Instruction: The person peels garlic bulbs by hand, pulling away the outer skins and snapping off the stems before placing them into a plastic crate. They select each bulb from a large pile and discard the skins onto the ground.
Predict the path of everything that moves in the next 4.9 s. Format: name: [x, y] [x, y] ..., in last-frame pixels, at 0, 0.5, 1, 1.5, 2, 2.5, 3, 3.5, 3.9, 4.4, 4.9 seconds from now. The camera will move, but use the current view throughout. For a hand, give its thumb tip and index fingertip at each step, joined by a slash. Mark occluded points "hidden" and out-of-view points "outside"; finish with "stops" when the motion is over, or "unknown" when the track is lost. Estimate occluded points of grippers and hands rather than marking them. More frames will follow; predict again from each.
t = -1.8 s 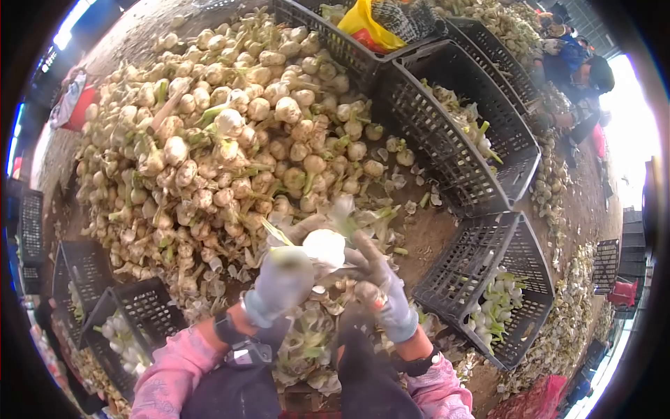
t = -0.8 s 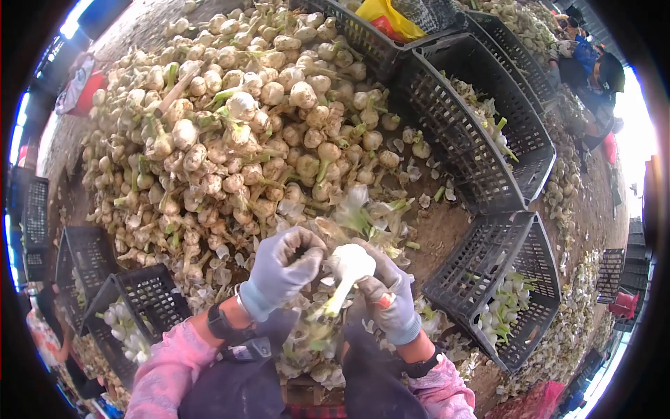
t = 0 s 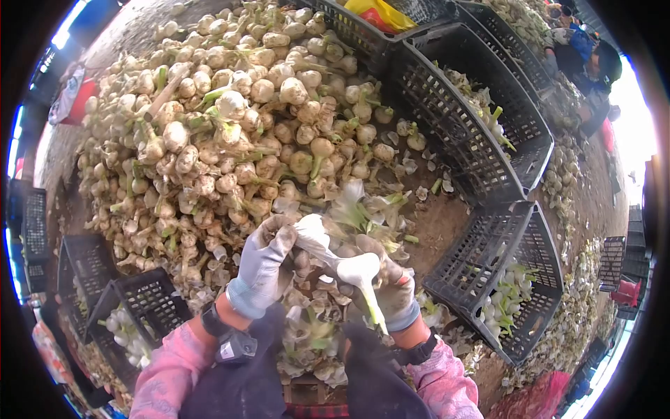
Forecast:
garlic bulb with green stem: [358, 270] [375, 272] hidden hidden hidden hidden hidden hidden hidden hidden hidden
garlic bulb with green stem: hidden hidden hidden hidden hidden [301, 257] [307, 262] [317, 286] [314, 253] [315, 258] [307, 253]
left hand: [286, 225]/[293, 225] [292, 244]/[303, 242] [299, 284]/[289, 253] [315, 303]/[309, 296] [269, 259]/[261, 256] [311, 281]/[302, 238] [320, 284]/[306, 244] [309, 298]/[326, 267] [326, 275]/[315, 229] [302, 258]/[327, 239] [312, 273]/[315, 233]
right hand: [400, 267]/[360, 235] [367, 272]/[350, 245] [349, 227]/[350, 203] [402, 335]/[407, 331] [291, 268]/[296, 259] [344, 257]/[323, 237] [323, 265]/[319, 248] [336, 262]/[332, 252] [330, 267]/[329, 248] [349, 250]/[338, 243] [372, 241]/[363, 231]

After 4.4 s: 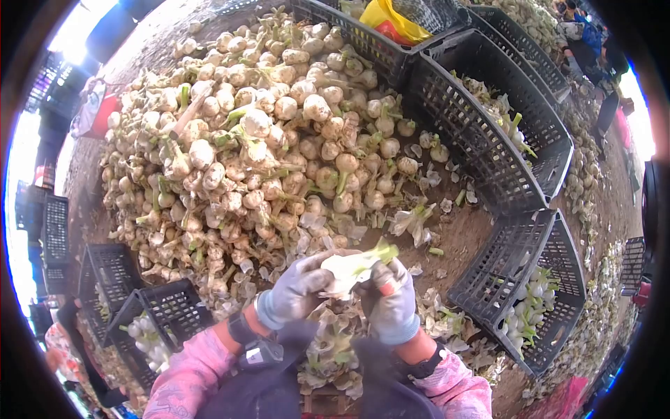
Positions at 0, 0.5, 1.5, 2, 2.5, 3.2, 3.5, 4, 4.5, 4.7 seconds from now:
garlic bulb with green stem: [341, 273] [333, 268] [363, 285] [360, 280] [351, 273] [358, 275] [357, 278] [575, 331] hidden hidden
left hand: [328, 273]/[352, 255] [338, 288]/[341, 249] [347, 291]/[343, 282] [345, 286]/[341, 286] [328, 270]/[336, 266] [337, 280]/[342, 265] [338, 265]/[342, 261] [350, 299]/[351, 279] [373, 312]/[379, 288] [370, 313]/[378, 291]
right hand: [374, 265]/[364, 258] [396, 256]/[388, 246] [354, 312]/[359, 270] [369, 293]/[359, 263] [381, 292]/[361, 264] [395, 265]/[353, 250] [378, 275]/[358, 252] [494, 264]/[460, 257] [389, 298]/[328, 271] [394, 301]/[319, 284]

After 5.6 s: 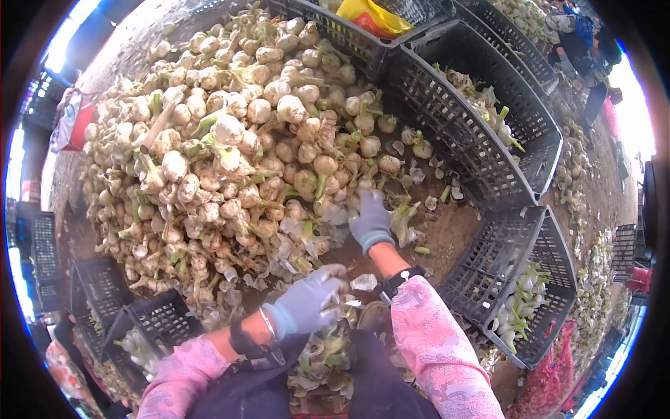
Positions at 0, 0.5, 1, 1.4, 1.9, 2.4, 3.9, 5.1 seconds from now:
garlic bulb with green stem: [356, 201] [304, 260] [329, 285] [322, 289] [328, 281] [319, 290] [299, 286] [162, 293]
left hand: [341, 309]/[343, 286] [324, 277]/[310, 241] [344, 302]/[340, 257] [330, 304]/[340, 264] [321, 283]/[331, 256] [317, 308]/[326, 270] [285, 272]/[294, 275] [146, 281]/[154, 279]
right hand: [355, 213]/[362, 192] [345, 275]/[346, 257] [348, 278]/[344, 267] [348, 285]/[344, 275] [352, 284]/[348, 273] [366, 284]/[353, 269] [344, 275]/[348, 269] [333, 252]/[333, 234]

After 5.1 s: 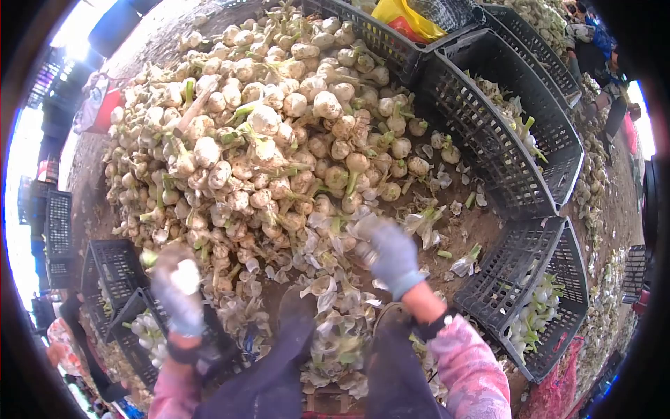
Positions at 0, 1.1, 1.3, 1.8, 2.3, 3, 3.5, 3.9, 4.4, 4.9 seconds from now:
garlic bulb with green stem: [389, 191] [344, 269] [342, 268] [339, 264] [338, 282] [364, 285] [369, 282] [564, 315] hidden hidden
garlic bulb with long stem: [418, 167] [418, 167] [418, 167] [418, 167] [418, 167] [418, 167] [418, 167] [418, 167] [429, 170] [355, 257]
left hand: [169, 263]/[177, 262] [357, 287]/[346, 243] [355, 287]/[344, 246] [353, 289]/[337, 242] [333, 306]/[345, 257] [345, 284]/[348, 270] [343, 265]/[349, 267] [325, 249]/[330, 266] [363, 260]/[361, 234] [374, 279]/[357, 231]
right hand: [362, 247]/[363, 230] [364, 271]/[358, 256] [359, 274]/[360, 256] [361, 280]/[361, 269] [397, 267]/[407, 238] [363, 305]/[367, 266] [381, 287]/[364, 261] [509, 252]/[491, 254] [426, 178]/[432, 159] [387, 259]/[377, 250]

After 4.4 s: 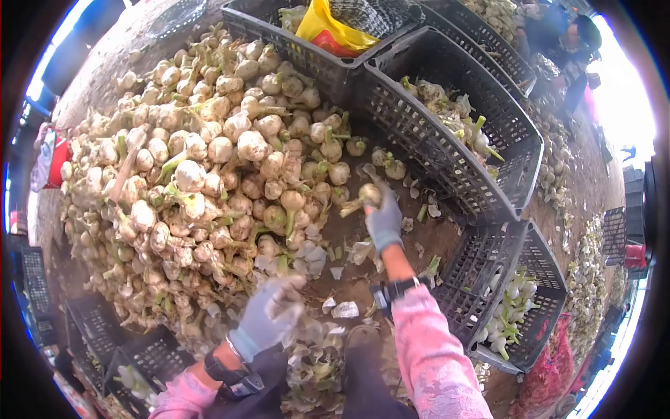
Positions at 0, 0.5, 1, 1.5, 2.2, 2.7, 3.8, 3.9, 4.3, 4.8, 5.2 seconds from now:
garlic bulb with long stem: [370, 195] [295, 311] [307, 324] [306, 322] [286, 305] [296, 315] [281, 346] [256, 346] [307, 307] [306, 301] [319, 285]
left hand: [304, 310]/[300, 283] [317, 329]/[291, 286] [327, 346]/[308, 300] [320, 332]/[299, 302] [298, 326]/[277, 269] [297, 326]/[307, 292] [259, 348]/[296, 316] [236, 347]/[276, 312] [302, 326]/[289, 275] [293, 294]/[289, 287] [269, 268]/[283, 276]
right hand: [368, 205]/[372, 183] [326, 311]/[317, 299] [328, 328]/[319, 312] [326, 324]/[322, 305] [315, 320]/[308, 293] [326, 311]/[328, 291] [390, 333]/[355, 294] [435, 296]/[412, 260] [321, 323]/[311, 286] [314, 316]/[309, 284] [339, 291]/[311, 267]

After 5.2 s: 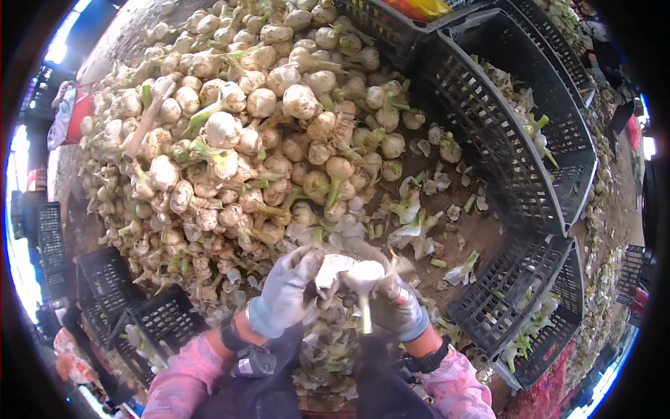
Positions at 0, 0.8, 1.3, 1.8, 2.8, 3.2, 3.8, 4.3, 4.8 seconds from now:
garlic bulb with green stem: [450, 152] [460, 150] [340, 280] [339, 306] [333, 305] [339, 306] [356, 301] [369, 307] [572, 346]
left hand: [311, 251]/[324, 259] [346, 301]/[344, 290] [356, 310]/[340, 244] [354, 330]/[342, 281] [309, 313]/[335, 285] [323, 327]/[332, 282] [334, 316]/[333, 307] [285, 297]/[294, 299] [334, 313]/[331, 312]
right hand: [389, 288]/[355, 250] [454, 155]/[472, 138] [378, 276]/[356, 261] [360, 308]/[354, 291] [376, 306]/[352, 300] [377, 306]/[382, 256] [350, 331]/[360, 283] [398, 309]/[364, 271] [499, 239]/[495, 235]

